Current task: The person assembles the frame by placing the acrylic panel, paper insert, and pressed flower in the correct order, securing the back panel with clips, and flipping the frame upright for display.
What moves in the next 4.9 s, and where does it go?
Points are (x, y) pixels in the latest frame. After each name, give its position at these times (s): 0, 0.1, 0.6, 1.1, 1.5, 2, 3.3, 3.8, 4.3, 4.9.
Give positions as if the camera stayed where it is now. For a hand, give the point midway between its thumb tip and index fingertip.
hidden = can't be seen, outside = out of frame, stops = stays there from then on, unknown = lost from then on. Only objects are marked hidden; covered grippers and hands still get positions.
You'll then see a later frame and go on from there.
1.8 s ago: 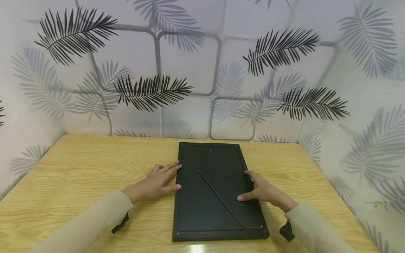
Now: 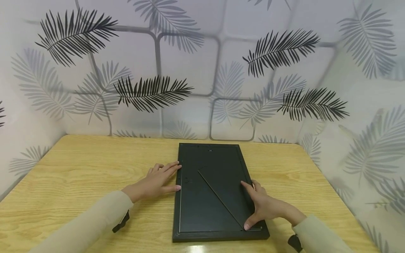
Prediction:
right hand: (240, 193) (240, 191) (238, 183) stops

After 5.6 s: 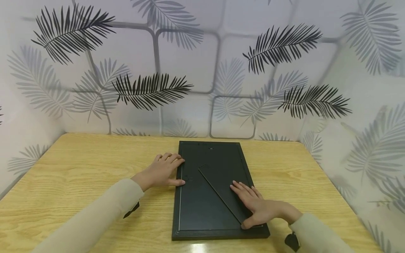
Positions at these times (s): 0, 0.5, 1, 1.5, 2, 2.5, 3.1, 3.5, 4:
right hand: (234, 197) (231, 182) (236, 163) (236, 161) (235, 163) stops

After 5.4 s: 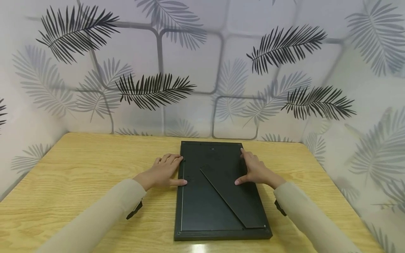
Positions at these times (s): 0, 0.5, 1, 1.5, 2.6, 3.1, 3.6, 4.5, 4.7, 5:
right hand: (236, 162) (223, 152) (207, 149) (202, 148) (201, 150) (201, 151) (201, 152) (201, 151) (201, 150) (204, 149)

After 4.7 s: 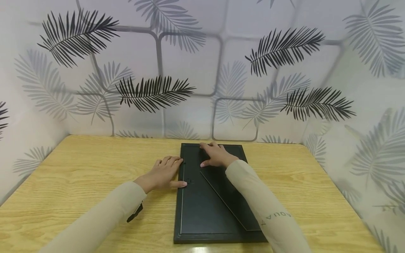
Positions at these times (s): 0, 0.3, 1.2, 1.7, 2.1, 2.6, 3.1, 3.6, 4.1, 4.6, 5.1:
black picture frame with stand: (217, 188) (217, 188) (217, 188) (217, 188) (217, 188) (217, 186) (217, 177) (213, 157) (209, 142) (207, 136) (207, 134)
right hand: (201, 152) (204, 151) (239, 159) (240, 167) (240, 168) (240, 166) (241, 158) (241, 145) (240, 135) (240, 131) (240, 128)

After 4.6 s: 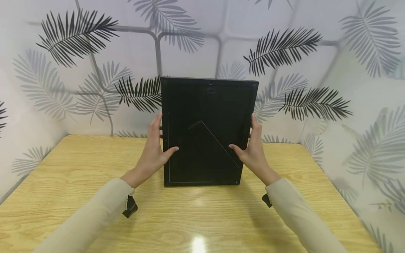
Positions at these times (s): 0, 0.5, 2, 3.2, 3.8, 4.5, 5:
left hand: (174, 131) (172, 130) (171, 131) (170, 136) (171, 136) (172, 137) (175, 142)
right hand: (238, 130) (238, 128) (220, 150) (215, 160) (214, 164) (214, 170) (214, 174)

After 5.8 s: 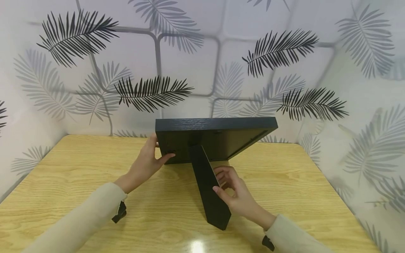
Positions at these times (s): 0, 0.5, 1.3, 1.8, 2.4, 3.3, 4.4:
black picture frame with stand: (209, 142) (209, 142) (207, 142) (204, 142) (201, 141) (202, 141) (203, 148)
left hand: (174, 144) (172, 143) (170, 148) (173, 154) (178, 160) (170, 165) (194, 182)
right hand: (215, 175) (237, 159) (242, 141) (237, 132) (234, 126) (246, 117) (234, 101)

